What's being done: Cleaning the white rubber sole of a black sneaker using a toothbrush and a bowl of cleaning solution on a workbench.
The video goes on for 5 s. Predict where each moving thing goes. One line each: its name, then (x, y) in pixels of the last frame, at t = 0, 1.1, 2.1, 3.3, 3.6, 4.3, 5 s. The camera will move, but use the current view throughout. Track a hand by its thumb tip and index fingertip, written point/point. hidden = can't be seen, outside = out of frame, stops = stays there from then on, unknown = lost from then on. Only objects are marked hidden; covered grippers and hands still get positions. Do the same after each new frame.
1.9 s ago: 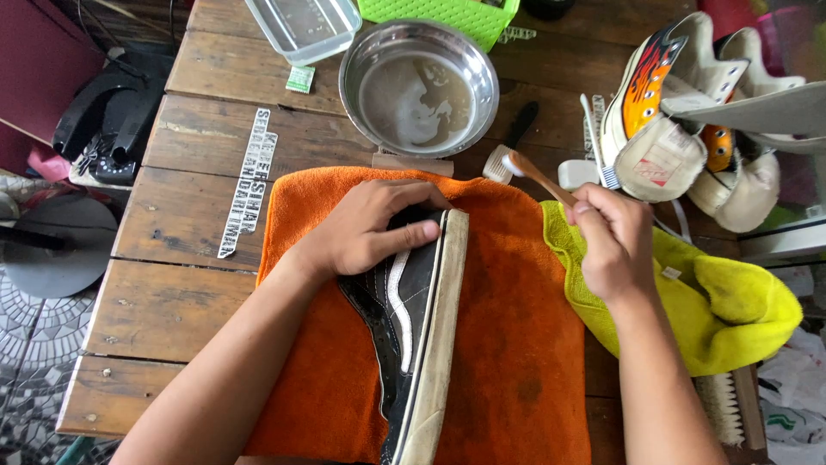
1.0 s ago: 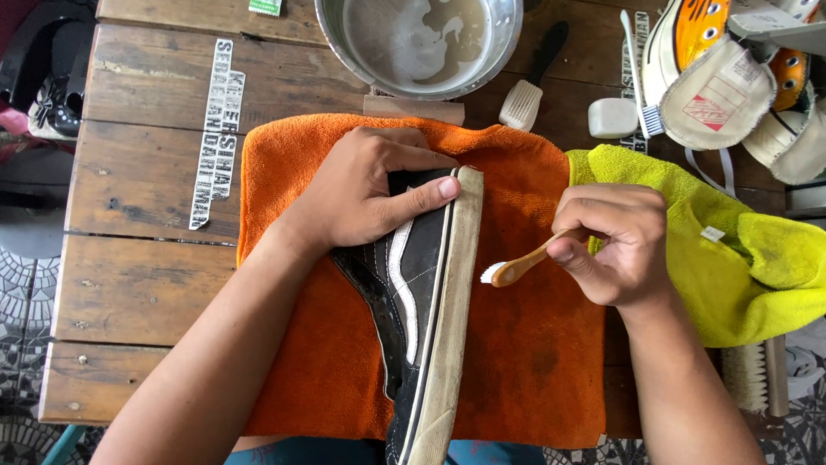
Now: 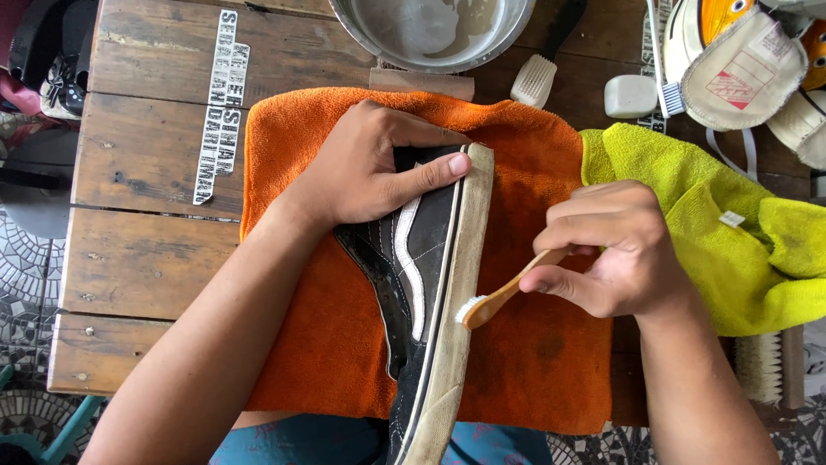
wooden toothbrush: (516, 284) (507, 268) (499, 311) (515, 260) (514, 244) (517, 251) (515, 267)
right hand: (516, 284)/(551, 269) (508, 272)/(537, 259) (493, 320)/(528, 284) (516, 260)/(548, 249) (513, 241)/(543, 239) (518, 253)/(543, 246) (516, 271)/(540, 264)

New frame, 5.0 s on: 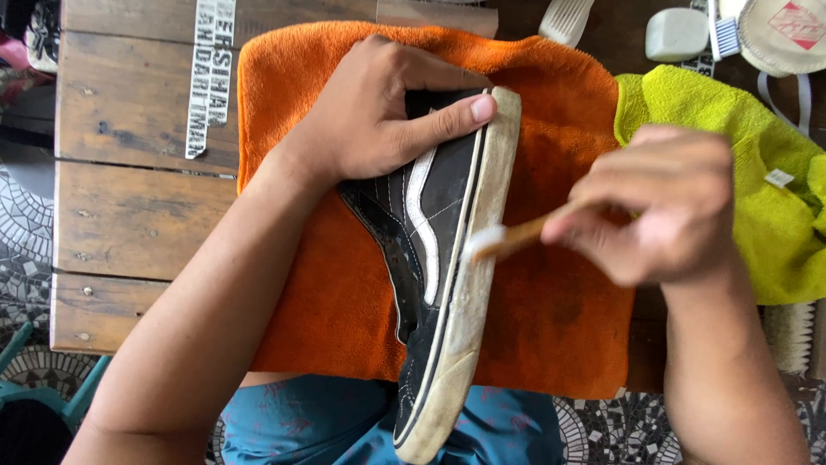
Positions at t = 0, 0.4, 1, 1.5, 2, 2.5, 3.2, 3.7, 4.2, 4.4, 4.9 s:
wooden toothbrush: (537, 229) (536, 222) (520, 323) (525, 270) (546, 203) (520, 317) (521, 294) (517, 333) (538, 231) (529, 294) (524, 292)
right hand: (539, 233)/(564, 226) (537, 224)/(573, 214) (513, 337)/(559, 293) (528, 276)/(551, 274) (547, 208)/(566, 211) (520, 331)/(546, 317) (527, 300)/(529, 307) (513, 353)/(568, 321) (542, 236)/(548, 240) (531, 308)/(569, 287) (520, 302)/(571, 279)

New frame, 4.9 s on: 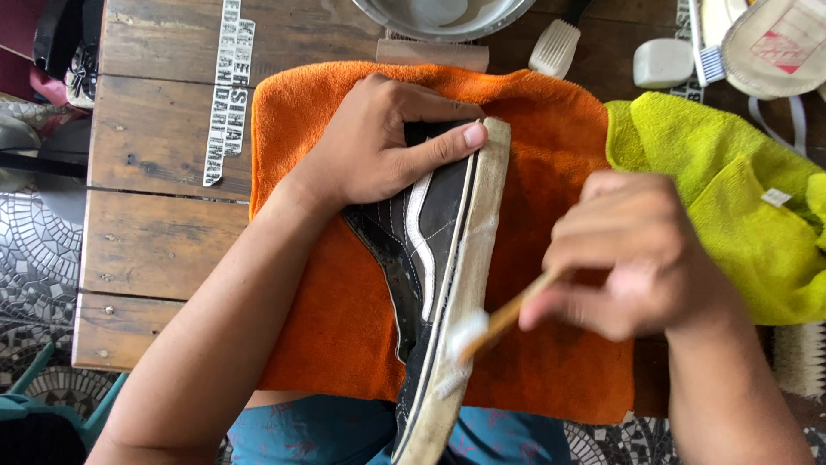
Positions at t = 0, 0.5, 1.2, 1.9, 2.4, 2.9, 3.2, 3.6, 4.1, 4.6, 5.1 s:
wooden toothbrush: (516, 309) (532, 241) (512, 300) (518, 290) (529, 276) (514, 322) (519, 283) (525, 306) (512, 326) (536, 228) (528, 265)
right hand: (511, 319)/(562, 296) (527, 247)/(566, 240) (511, 308)/(521, 307) (520, 298)/(525, 298) (529, 283)/(535, 287) (519, 315)/(557, 297) (518, 285)/(525, 289) (527, 314)/(549, 313) (517, 327)/(539, 331) (540, 234)/(560, 241) (528, 268)/(535, 276)

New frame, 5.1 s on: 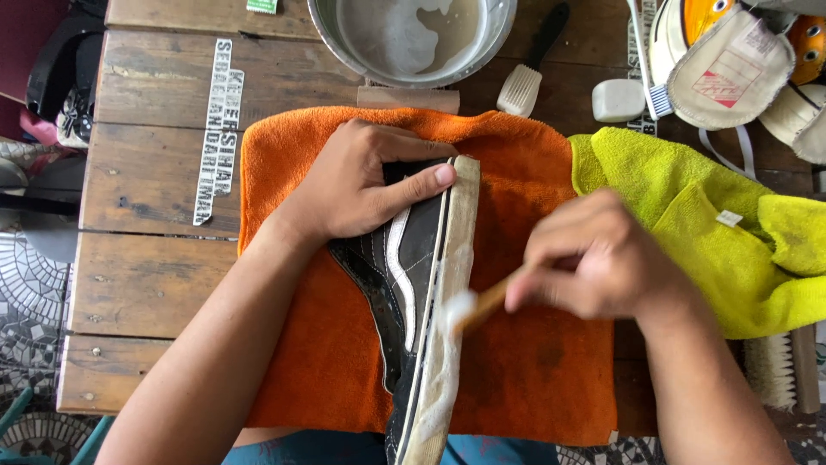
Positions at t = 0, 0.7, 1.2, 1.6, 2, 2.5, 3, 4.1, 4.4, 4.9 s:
wooden toothbrush: (503, 291) (510, 255) (490, 346) (490, 347) (489, 351) (497, 280) (505, 294) (506, 292) (508, 293) (488, 377)
left hand: (454, 177)/(460, 171) (458, 180)/(469, 157) (458, 182)/(467, 153) (454, 185)/(460, 159) (452, 184)/(461, 160) (456, 182)/(461, 164) (454, 182)/(458, 172) (456, 181)/(464, 166) (455, 183)/(460, 166) (451, 184)/(456, 174)
right hand: (503, 294)/(512, 301) (505, 261)/(545, 271) (485, 350)/(522, 332) (494, 336)/(531, 316) (484, 365)/(532, 328) (503, 282)/(507, 290) (507, 297)/(515, 302) (509, 297)/(513, 301) (508, 300)/(546, 296) (491, 384)/(513, 383)

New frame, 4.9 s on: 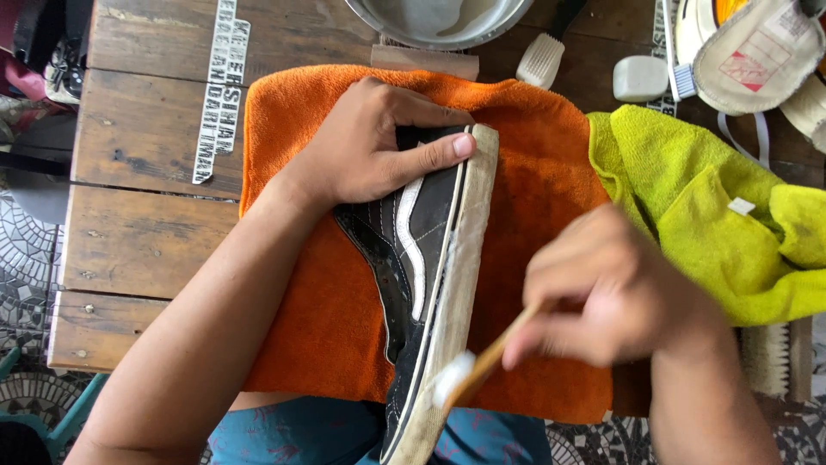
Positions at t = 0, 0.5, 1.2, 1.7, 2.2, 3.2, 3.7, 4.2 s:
wooden toothbrush: (498, 349) (504, 291) (501, 274) (509, 261) (488, 308) (480, 342) (510, 243) (501, 296)
right hand: (502, 355)/(523, 356) (507, 290)/(514, 302) (504, 278)/(511, 280) (513, 258)/(516, 269) (489, 310)/(514, 307) (481, 348)/(530, 323) (516, 245)/(526, 247) (497, 300)/(519, 300)

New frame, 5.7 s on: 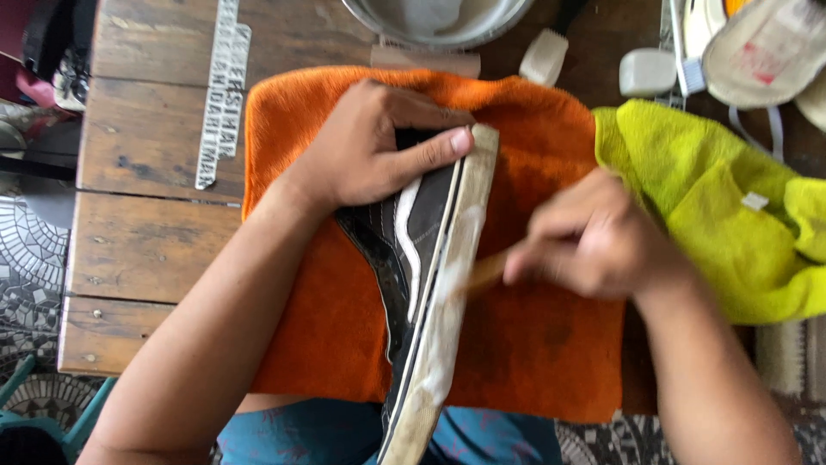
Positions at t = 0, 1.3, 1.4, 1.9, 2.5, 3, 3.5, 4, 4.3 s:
wooden toothbrush: (501, 265) (487, 314) (508, 232) (499, 300) (522, 235) (491, 346) (523, 229) (496, 316) (498, 293)
right hand: (505, 266)/(511, 276) (487, 318)/(530, 312) (516, 231)/(519, 242) (503, 297)/(512, 313) (526, 239)/(585, 246) (491, 352)/(557, 320) (527, 233)/(591, 246) (496, 326)/(555, 306) (498, 297)/(512, 305)

